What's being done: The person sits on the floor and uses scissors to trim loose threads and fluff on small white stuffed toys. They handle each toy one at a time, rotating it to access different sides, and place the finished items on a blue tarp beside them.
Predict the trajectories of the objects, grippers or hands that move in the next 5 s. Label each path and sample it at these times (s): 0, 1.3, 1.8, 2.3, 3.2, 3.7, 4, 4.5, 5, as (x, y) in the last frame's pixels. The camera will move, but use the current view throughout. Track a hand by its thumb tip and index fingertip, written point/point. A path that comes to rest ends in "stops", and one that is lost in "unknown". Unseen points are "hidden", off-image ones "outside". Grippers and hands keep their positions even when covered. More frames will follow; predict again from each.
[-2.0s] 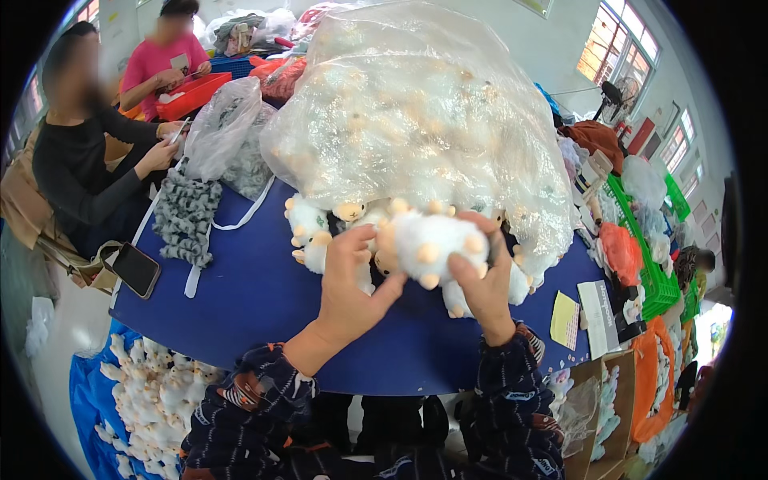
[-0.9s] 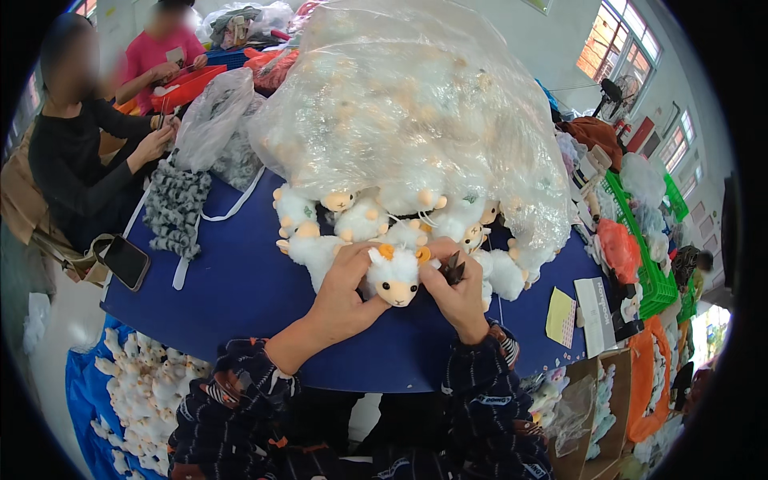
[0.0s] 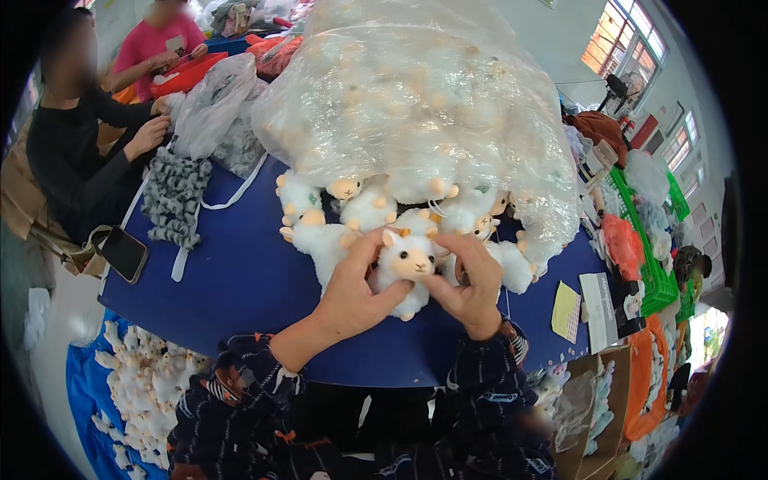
small thread-snip scissors: (462, 275) (395, 265) (448, 256) (440, 287) (460, 248) (477, 243) (409, 259) (469, 241) (453, 243)
white plush sheep: (404, 271) (253, 305) hidden hidden hidden hidden hidden hidden hidden
white plush sheep: (322, 246) hidden (405, 216) (389, 242) (409, 275) (389, 268) (91, 386) hidden hidden
white plush sheep: (415, 222) (415, 222) (415, 222) (415, 222) (415, 222) (407, 232) (402, 238) (418, 238) (396, 264)
left hand: (412, 285)/(404, 235) (234, 266)/(272, 220) (381, 260)/(377, 230) (386, 251)/(389, 228) (388, 252)/(393, 244) (378, 289)/(387, 258) (151, 253)/(184, 211) (403, 293)/(391, 236) (379, 249)/(382, 233)
right hand: (420, 269)/(437, 239) (374, 276)/(379, 238) (409, 254)/(445, 204) (401, 284)/(409, 253) (432, 238)/(429, 236) (451, 230)/(442, 233) (389, 259)/(401, 229) (426, 241)/(430, 217) (425, 232)/(421, 239)

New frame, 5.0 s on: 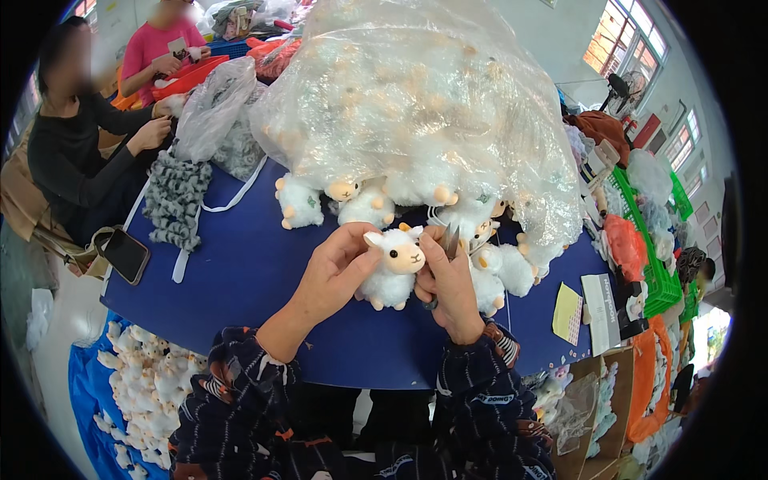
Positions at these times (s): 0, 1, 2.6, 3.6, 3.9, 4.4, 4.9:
small thread-snip scissors: (451, 245) (489, 247) (476, 235) (449, 227) (417, 280) (453, 267) (457, 261)
white plush sheep: (392, 266) (324, 276) hidden hidden hidden hidden hidden
white plush sheep: (466, 216) (466, 216) (384, 266) hidden hidden hidden hidden
white plush sheep: (422, 187) (422, 187) (422, 187) (430, 202) (375, 212) (365, 262) (395, 274)
left hand: (376, 252)/(380, 235) (297, 292)/(342, 241) (389, 283)/(385, 242) (324, 242)/(371, 254) (365, 224)/(389, 235) (387, 286)/(391, 244) (391, 294)/(392, 251)
right hand: (423, 234)/(419, 241) (464, 236)/(453, 233) (449, 225)/(442, 218) (439, 225)/(451, 214) (405, 269)/(407, 254) (415, 267)/(415, 244) (426, 254)/(416, 251)

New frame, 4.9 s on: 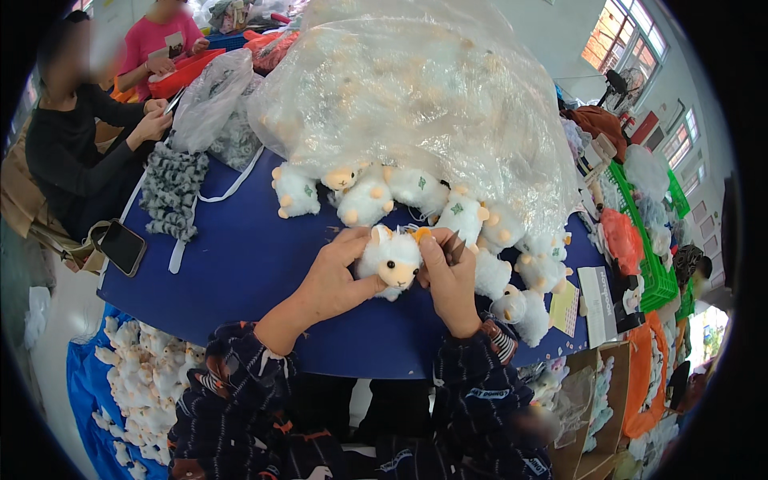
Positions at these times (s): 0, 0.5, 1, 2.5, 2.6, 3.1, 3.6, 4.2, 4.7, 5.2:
small thread-snip scissors: (452, 250) (421, 272) (490, 243) (438, 245) (436, 243) (454, 254) (434, 255) (409, 256) (452, 274) (373, 300)
white plush sheep: (391, 260) (364, 239) (108, 329) hidden hidden hidden hidden hidden hidden hidden
white plush sheep: (458, 220) (458, 220) (458, 220) (382, 247) (383, 248) (378, 248) (386, 255) (381, 253) (363, 241) (352, 235)
left hand: (387, 283)/(387, 240) (345, 213)/(367, 214) (149, 246)/(155, 275) (378, 260)/(359, 219) (383, 266)/(369, 228) (380, 265)/(374, 235) (374, 272)/(376, 240) (373, 272)/(374, 237) (356, 222)/(366, 220) (343, 210)/(359, 213)
right hand: (422, 242)/(412, 240) (386, 276)/(395, 238) (458, 236)/(482, 217) (411, 247)/(407, 235) (411, 241)/(405, 236) (420, 243)/(425, 230) (414, 255)/(419, 253) (407, 266)/(409, 237) (408, 278)/(422, 235) (367, 285)/(372, 274)

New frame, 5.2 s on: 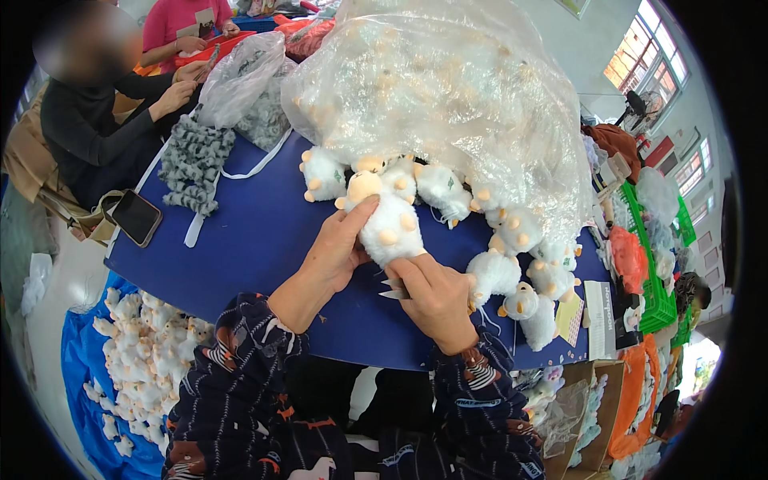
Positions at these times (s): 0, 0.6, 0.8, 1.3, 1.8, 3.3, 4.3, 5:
small thread-snip scissors: (395, 289) (407, 265) (410, 259) (406, 267) (401, 264) (400, 266) (384, 284) (403, 267)
left hand: (374, 198)/(386, 203) (363, 188)/(374, 192) (365, 188)/(374, 192) (372, 192)/(377, 199) (372, 191)/(376, 200) (372, 192)/(375, 199) (380, 195)/(382, 204) (371, 192)/(377, 198)
right hand: (389, 275)/(397, 264) (407, 277)/(411, 243) (410, 271)/(414, 243) (409, 277)/(411, 249) (409, 276)/(409, 246) (406, 277)/(410, 252) (393, 281)/(394, 262) (408, 281)/(412, 250)

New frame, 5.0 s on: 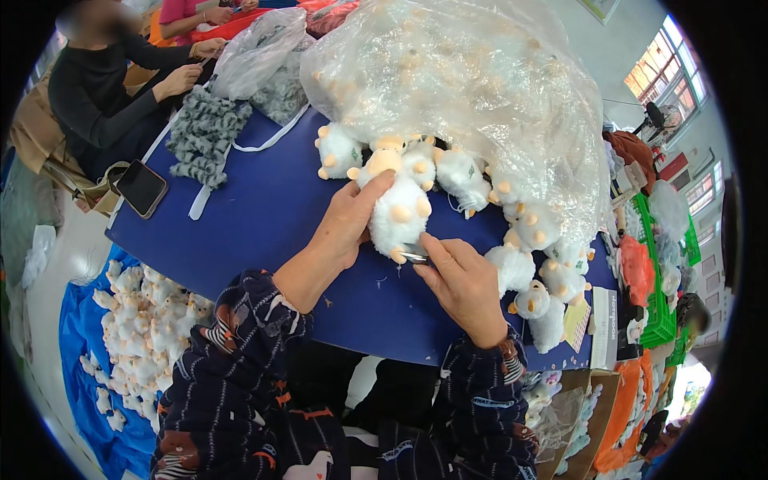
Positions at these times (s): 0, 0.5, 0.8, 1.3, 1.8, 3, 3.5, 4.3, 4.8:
small thread-snip scissors: (416, 254) (410, 254) (395, 270) (433, 307) (497, 310) (443, 367) (459, 383) (497, 365) (466, 379)
white plush sheep: (510, 269) (510, 269) (510, 269) (510, 269) (500, 276) (425, 358) (433, 366) (418, 364) (418, 368)
left hand: (388, 174)/(393, 181) (391, 177)/(389, 183) (383, 169)/(394, 176) (367, 178)/(405, 185) (281, 274)/(328, 287) (396, 375)/(401, 347) (394, 370)/(407, 348) (381, 366)/(397, 343) (381, 366)/(400, 344)
right hand: (421, 269)/(427, 237) (415, 269)/(420, 244) (393, 283)/(402, 251) (409, 295)/(423, 281) (489, 306)/(493, 302) (438, 373)/(462, 360) (440, 376)/(465, 360) (492, 374)/(496, 349) (463, 392)/(469, 367)

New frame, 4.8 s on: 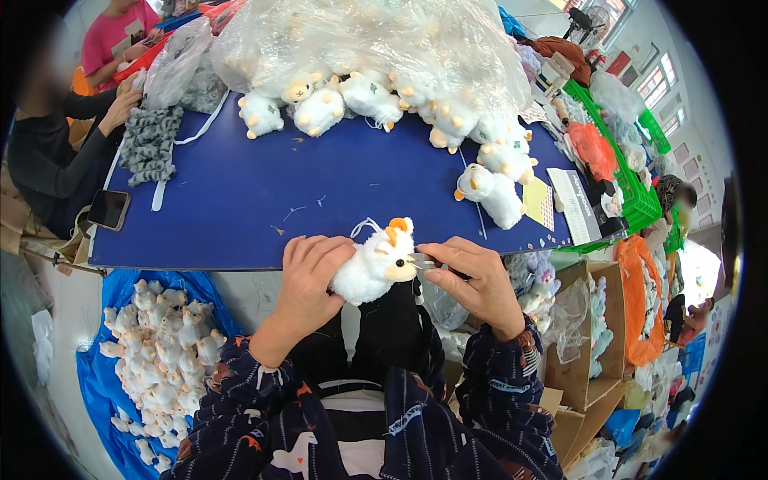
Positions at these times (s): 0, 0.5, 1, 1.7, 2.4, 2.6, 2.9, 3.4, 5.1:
small thread-snip scissors: (426, 262) (426, 260) (433, 278) (463, 247) (428, 260) (442, 276) (409, 231) (372, 270) (381, 269)
white plush sheep: (374, 263) (377, 265) (378, 261) (379, 256) (371, 251) (356, 231) (355, 242) (325, 235) (334, 241)
left hand: (351, 284)/(353, 249) (349, 283)/(354, 252) (347, 284)/(354, 251) (345, 279)/(354, 253) (352, 280)/(344, 245) (356, 282)/(339, 234) (364, 296)/(358, 240) (315, 219)/(349, 216) (306, 214)/(344, 213)
right hand: (429, 276)/(425, 249) (428, 274)/(424, 250) (413, 277)/(422, 252) (426, 258)/(422, 261) (407, 265)/(412, 251) (427, 277)/(410, 263) (380, 233)/(379, 212) (357, 265)/(356, 234) (374, 281)/(377, 249)

